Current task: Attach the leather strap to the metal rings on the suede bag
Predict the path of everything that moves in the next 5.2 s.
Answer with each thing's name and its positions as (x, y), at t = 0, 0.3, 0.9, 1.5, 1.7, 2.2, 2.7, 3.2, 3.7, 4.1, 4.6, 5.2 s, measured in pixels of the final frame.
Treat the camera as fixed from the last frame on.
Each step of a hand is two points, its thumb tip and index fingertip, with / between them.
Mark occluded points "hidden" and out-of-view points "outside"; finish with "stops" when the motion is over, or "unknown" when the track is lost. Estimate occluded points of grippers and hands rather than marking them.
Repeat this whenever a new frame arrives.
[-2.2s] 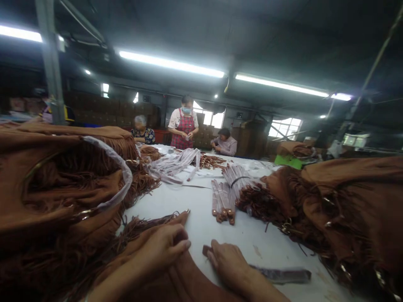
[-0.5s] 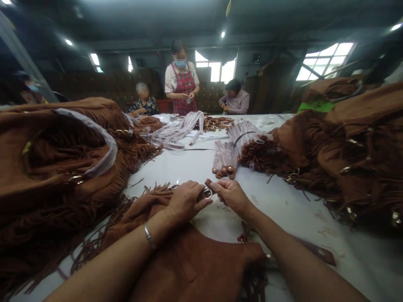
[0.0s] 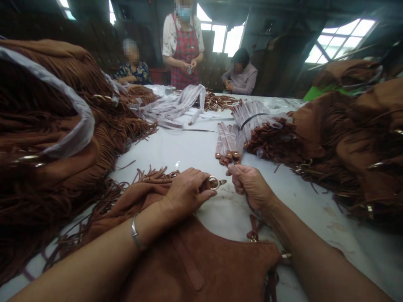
brown fringed suede bag: (186, 264) (185, 265) (181, 274) (181, 273) (181, 273) (181, 270) (181, 268) (180, 268) (182, 269) (183, 269) (183, 268) (183, 271)
plastic-wrapped leather strap: (274, 222) (271, 227) (258, 231) (261, 231) (263, 232) (268, 231) (279, 223) (270, 228) (269, 230) (266, 230) (263, 228) (267, 227)
left hand: (213, 192)/(208, 187) (213, 191)/(207, 179) (218, 199)/(213, 190) (219, 199)/(213, 190) (220, 205)/(214, 194) (221, 212)/(223, 192) (218, 202)/(221, 186) (217, 199)/(219, 189) (217, 202)/(219, 190) (217, 200)/(216, 190) (217, 202)/(216, 191) (216, 203)/(214, 189)
right hand: (226, 168)/(227, 177) (217, 178)/(219, 185) (219, 181)/(221, 190) (220, 185)/(221, 191) (219, 190)/(222, 194) (222, 196)/(221, 197) (231, 180)/(228, 195) (223, 184)/(223, 195) (220, 184)/(219, 195) (218, 180)/(222, 194) (220, 184)/(224, 197) (217, 195)/(220, 207)

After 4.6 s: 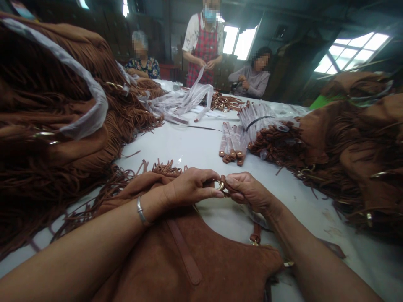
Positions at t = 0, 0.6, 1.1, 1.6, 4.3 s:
plastic-wrapped leather strap: (264, 223) (269, 221) (266, 219) (274, 233) (261, 181)
right hand: (225, 178)/(227, 192) (222, 188)/(223, 200) (227, 186)/(233, 198) (222, 190)/(222, 203) (258, 204)/(258, 201)

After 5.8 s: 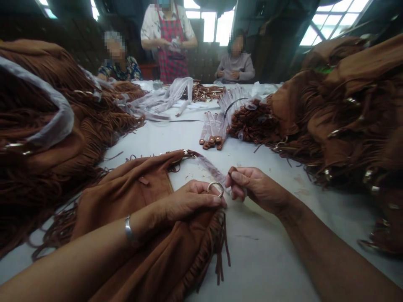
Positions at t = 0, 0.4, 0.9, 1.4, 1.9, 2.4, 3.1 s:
brown fringed suede bag: (148, 231) (147, 236) (134, 249) (125, 204) (126, 201) (122, 207) (122, 203)
plastic-wrapped leather strap: (214, 170) (217, 173) (221, 190) (209, 170) (207, 172) (212, 182) (210, 182)
left hand: (223, 200)/(223, 201) (226, 214)/(219, 208) (224, 215)/(211, 192) (210, 208)/(202, 192) (215, 208)/(199, 201) (207, 216)/(198, 213) (201, 214)/(196, 213)
right hand: (229, 175)/(226, 186) (225, 197)/(230, 198) (228, 201)/(233, 200) (209, 191)/(212, 193) (211, 197)/(216, 201) (220, 229)/(234, 232) (209, 230)/(226, 235)

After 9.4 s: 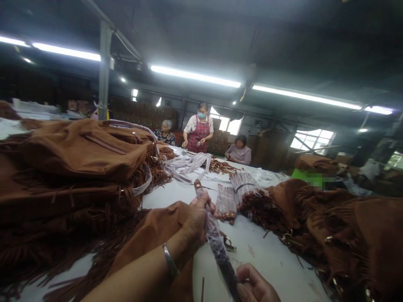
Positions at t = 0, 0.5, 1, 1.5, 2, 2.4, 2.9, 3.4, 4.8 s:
brown fringed suede bag: (154, 247) (154, 247) (158, 280) (160, 265) (150, 266) (141, 284) (146, 272) (146, 278) (146, 285)
plastic-wrapped leather strap: (217, 247) (233, 263) (274, 295) outside (265, 295) (263, 299) (255, 292) (263, 287) (261, 286)
left hand: (207, 187)/(209, 199) (221, 212)/(227, 227) (228, 238)/(219, 235) (226, 244)/(225, 242) (223, 243)/(222, 231) (218, 242)/(220, 224) (223, 253)/(223, 233) (224, 253)/(220, 244) (223, 255)/(222, 251)

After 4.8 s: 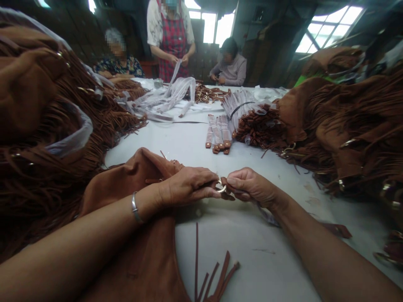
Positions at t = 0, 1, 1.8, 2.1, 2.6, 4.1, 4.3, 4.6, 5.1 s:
brown fringed suede bag: (132, 239) (131, 236) (129, 231) (127, 231) (129, 230) (135, 222) (138, 227) (142, 188) (122, 229)
plastic-wrapped leather strap: (272, 219) (273, 223) (271, 221) (274, 228) (274, 226) (288, 227) (290, 236) (284, 231) (270, 244)
left hand: (219, 196)/(218, 188) (218, 197)/(221, 183) (217, 198)/(217, 186) (215, 197)/(216, 184) (214, 195)/(212, 182) (210, 183)/(208, 181) (212, 182)/(207, 180) (205, 180)/(215, 175) (262, 229)/(237, 225)
right hand: (227, 178)/(233, 192) (227, 186)/(227, 199) (225, 189)/(226, 202) (222, 191)/(223, 204) (222, 185)/(225, 199) (237, 169)/(232, 172) (242, 201)/(245, 197) (236, 195)/(238, 192) (236, 178)/(234, 183)

